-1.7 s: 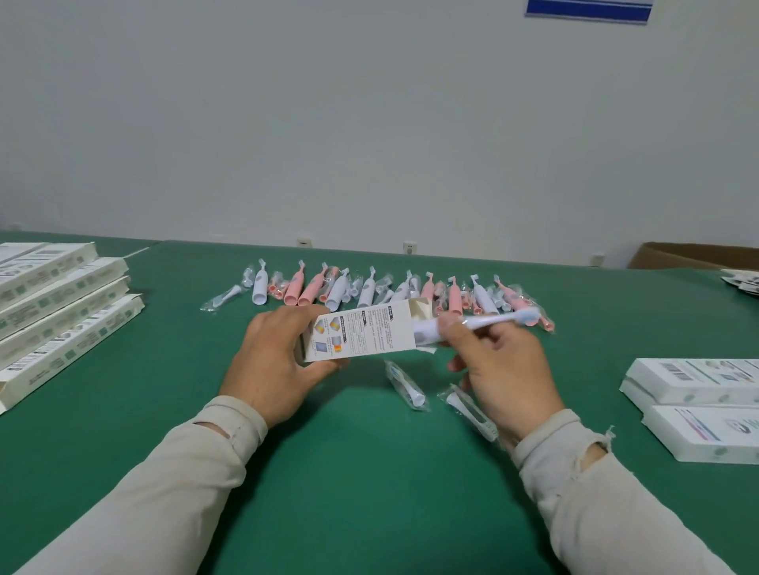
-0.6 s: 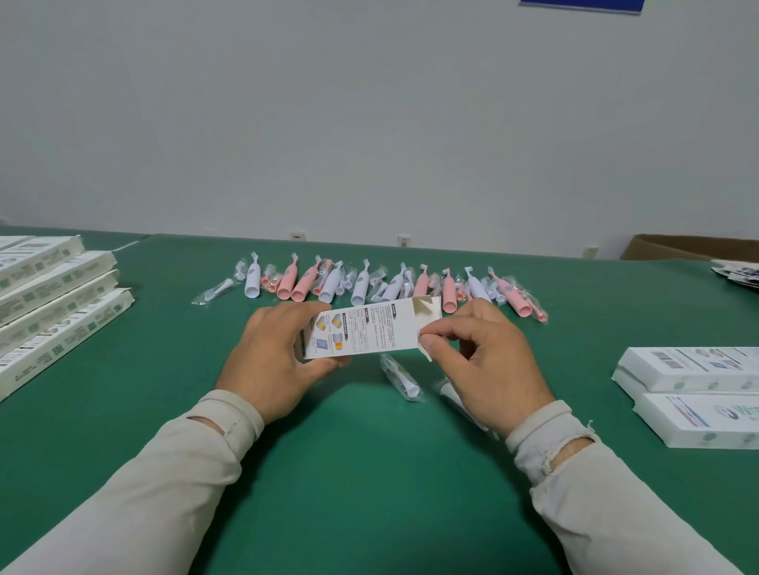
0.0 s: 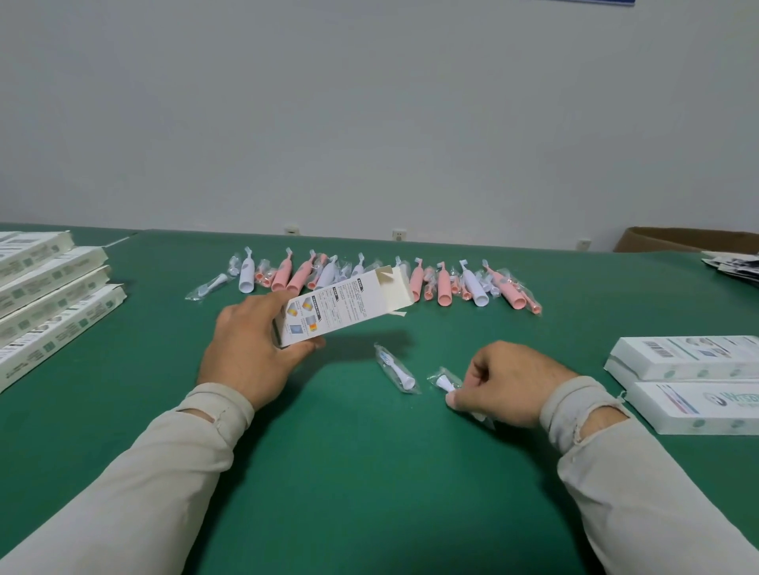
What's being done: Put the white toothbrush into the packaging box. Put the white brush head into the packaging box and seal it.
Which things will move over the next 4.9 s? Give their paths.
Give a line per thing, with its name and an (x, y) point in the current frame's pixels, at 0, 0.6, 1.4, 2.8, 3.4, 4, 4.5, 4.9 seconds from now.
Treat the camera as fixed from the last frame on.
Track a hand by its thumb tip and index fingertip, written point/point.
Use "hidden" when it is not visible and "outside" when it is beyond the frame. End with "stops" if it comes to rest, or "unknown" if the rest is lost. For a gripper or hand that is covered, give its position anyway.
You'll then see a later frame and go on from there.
white Wisdent toothbrush box: (342, 306) (350, 315) (368, 330) (361, 325) (364, 326) (370, 332) (366, 332) (363, 332)
wrapped white brush head: (461, 396) (428, 332) hidden hidden hidden hidden hidden hidden
wrapped white brush head: (396, 369) (396, 369) (396, 369) (456, 300) (433, 315) (429, 313) hidden hidden
left hand: (318, 338)/(295, 290) (324, 340)/(302, 292) (335, 352)/(326, 300) (334, 351)/(321, 303) (337, 353)/(324, 303) (344, 359)/(336, 310) stops
right hand: (446, 395)/(472, 403) (438, 339)/(429, 337) (429, 312)/(444, 317) (472, 290)/(485, 285) (451, 311)/(455, 311) (435, 314)/(438, 317) (444, 337)/(432, 283) (427, 329)/(413, 304)

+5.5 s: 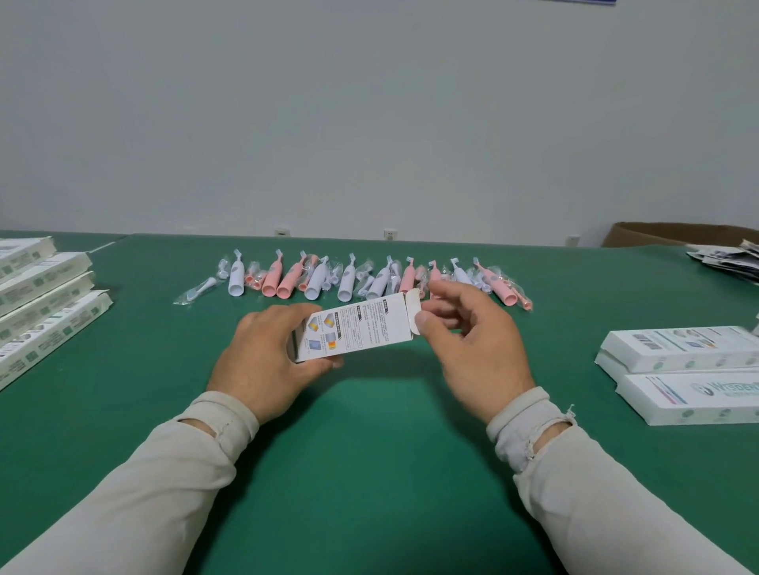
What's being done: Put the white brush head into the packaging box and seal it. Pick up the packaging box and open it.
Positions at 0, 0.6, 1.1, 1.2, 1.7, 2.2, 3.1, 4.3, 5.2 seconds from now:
white Wisdent toothbrush box: (355, 327) (365, 321) (417, 330) (442, 339) (751, 393) (687, 369) stops
white Wisdent toothbrush box: (18, 254) (18, 254) hidden hidden hidden hidden outside (358, 288) (299, 283)
left hand: (338, 357)/(323, 311) (332, 356)/(321, 295) (371, 363)/(357, 326) (383, 377)/(378, 332) (376, 370)/(379, 361) (373, 363)/(374, 357) outside (344, 276)/(391, 291) (313, 277)/(346, 286)
right hand: (420, 314)/(426, 287) (415, 319)/(416, 301) (387, 362)/(368, 331) (403, 361)/(388, 343) (660, 391)/(681, 369) (586, 363)/(600, 334) (277, 362)/(276, 367) (359, 318)/(363, 318) (343, 346)/(369, 351)

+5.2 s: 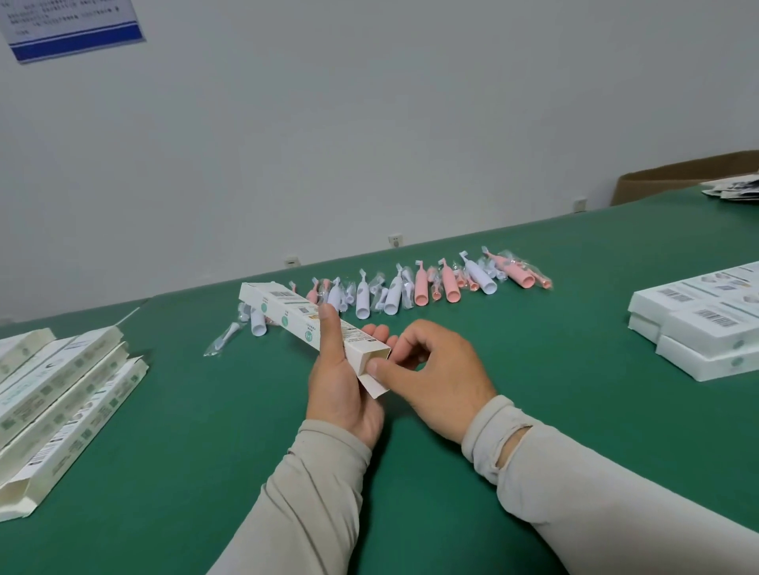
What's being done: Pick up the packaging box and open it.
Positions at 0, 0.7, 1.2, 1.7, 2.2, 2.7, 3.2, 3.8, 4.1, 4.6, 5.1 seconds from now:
white Wisdent toothbrush box: (313, 325) (308, 345) (308, 340) (312, 337) (315, 332) (337, 335) (336, 329) (334, 324) (332, 327) (340, 324) (352, 317)
left hand: (328, 305)/(361, 307) (327, 307)/(357, 318) (324, 303)/(351, 300) (336, 303)/(332, 287) (340, 304)/(345, 296) (352, 304)/(385, 314) (339, 299)/(371, 309) (338, 300)/(381, 329) (333, 301)/(372, 323) (347, 305)/(384, 330) (350, 300)/(407, 318)
right hand: (371, 367)/(397, 366) (376, 385)/(363, 370) (373, 386)/(347, 359) (375, 363)/(360, 346) (379, 358)/(370, 358) (376, 354)/(389, 354) (374, 355)/(400, 360) (379, 357)/(391, 358) (387, 351)/(382, 353) (388, 352)/(397, 357) (382, 342)/(408, 355)

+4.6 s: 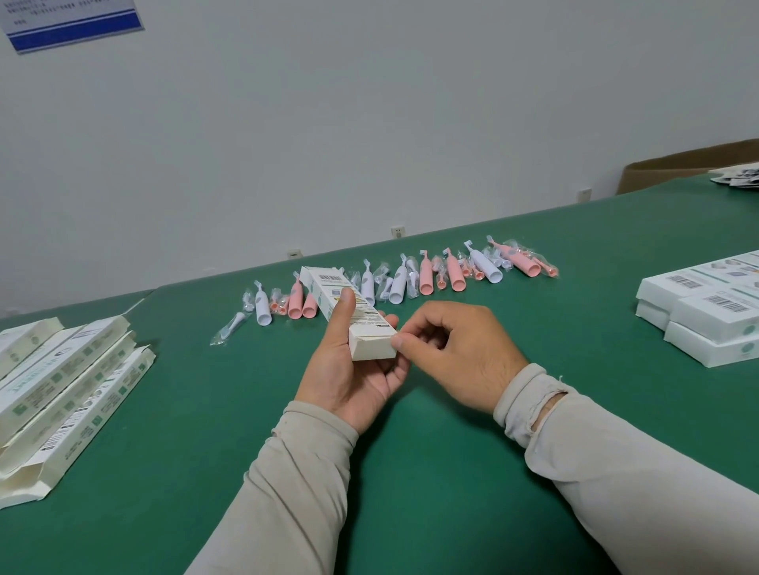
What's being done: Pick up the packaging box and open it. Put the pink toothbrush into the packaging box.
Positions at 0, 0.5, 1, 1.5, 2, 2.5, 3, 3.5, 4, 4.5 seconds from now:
white Wisdent toothbrush box: (346, 311) (359, 304) (407, 307) (403, 309) (403, 308) (409, 316) (407, 312) (380, 292) stops
left hand: (354, 292)/(391, 317) (357, 287)/(414, 305) (383, 350)/(368, 308) (393, 345)/(371, 315) (393, 344)/(373, 314) (395, 350)/(379, 316) (393, 349)/(374, 316) (372, 325)/(341, 288) (376, 327)/(348, 297) (374, 328)/(346, 302)
right hand: (395, 338)/(404, 343) (389, 327)/(415, 341) (472, 258)/(471, 268) (468, 291)/(439, 258) (469, 289)/(456, 277) (469, 295)/(445, 252) (474, 290)/(463, 253) (514, 247)/(513, 225) (519, 254)/(519, 253) (509, 308)/(521, 285)

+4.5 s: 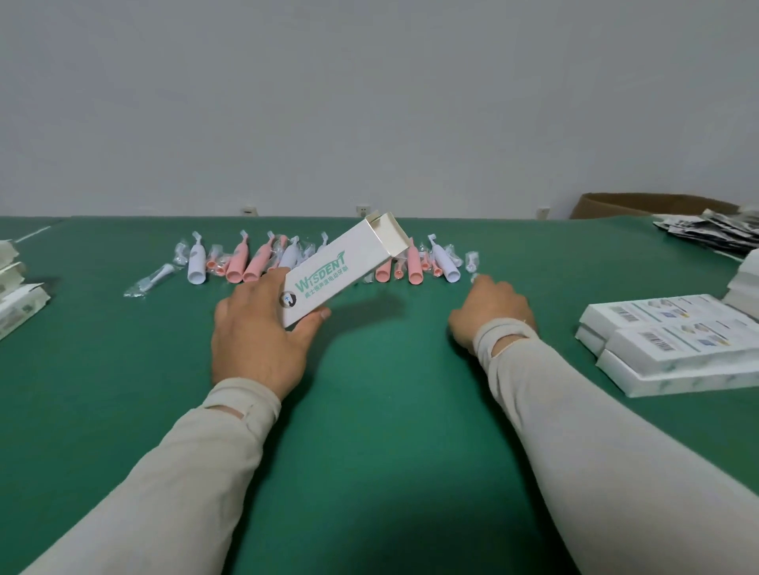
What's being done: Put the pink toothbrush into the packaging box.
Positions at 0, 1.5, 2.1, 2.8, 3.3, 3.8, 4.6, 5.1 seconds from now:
white Wisdent toothbrush box: (337, 273) (322, 300) (315, 307) (314, 307) (320, 312) (325, 314) (334, 318) (325, 305)
pink electric toothbrush: hidden (468, 270) (402, 297) (385, 300) (386, 314) (392, 317) hidden hidden
left hand: (321, 310)/(294, 276) (297, 341)/(277, 285) (286, 341)/(267, 291) (284, 342)/(264, 291) (290, 344)/(272, 291) (296, 346)/(280, 293) (305, 352)/(289, 294) (284, 343)/(272, 300)
right hand: (463, 312)/(478, 291) (438, 272)/(444, 264) (468, 273)/(459, 290) (449, 281)/(450, 268) (415, 299)/(400, 290) (403, 308)/(399, 304) (396, 323)/(382, 326) (452, 288)/(442, 289)

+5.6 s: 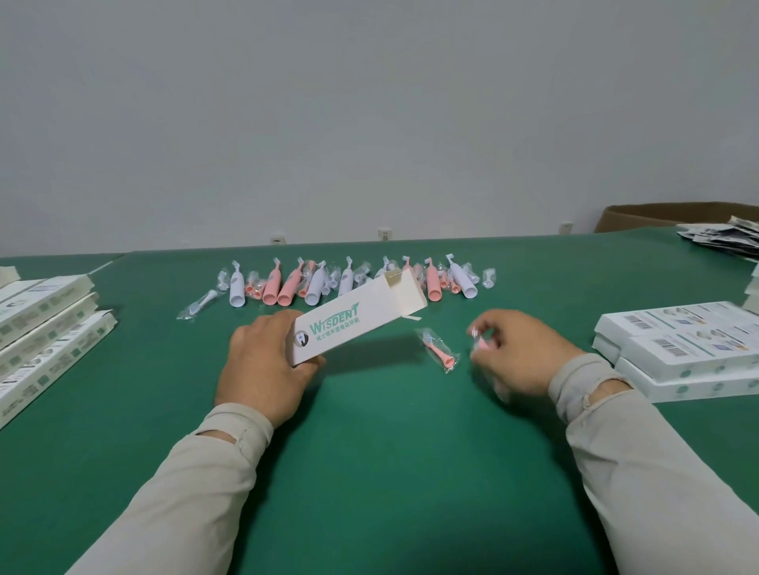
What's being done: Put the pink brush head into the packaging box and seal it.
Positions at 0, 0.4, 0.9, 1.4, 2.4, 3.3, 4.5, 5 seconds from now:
white Wisdent toothbrush box: (351, 317) (358, 323) (363, 325) (359, 325) (357, 326) (365, 332) (368, 338) (364, 331)
wrapped pink brush head: (487, 356) (444, 284) (417, 309) hidden hidden hidden hidden hidden
wrapped pink brush head: (439, 351) (439, 351) (439, 351) (439, 351) (465, 304) (454, 308) hidden hidden
left hand: (315, 353)/(305, 318) (321, 355)/(313, 315) (327, 355)/(317, 315) (320, 355)/(309, 317) (322, 357)/(309, 318) (328, 360)/(319, 320) stops
right hand: (473, 349)/(469, 339) (464, 273)/(470, 254) (431, 299)/(428, 291) (473, 290)/(470, 290) (461, 297)/(462, 277) (449, 303)/(472, 280) (427, 335)/(417, 326) (434, 327)/(411, 291)

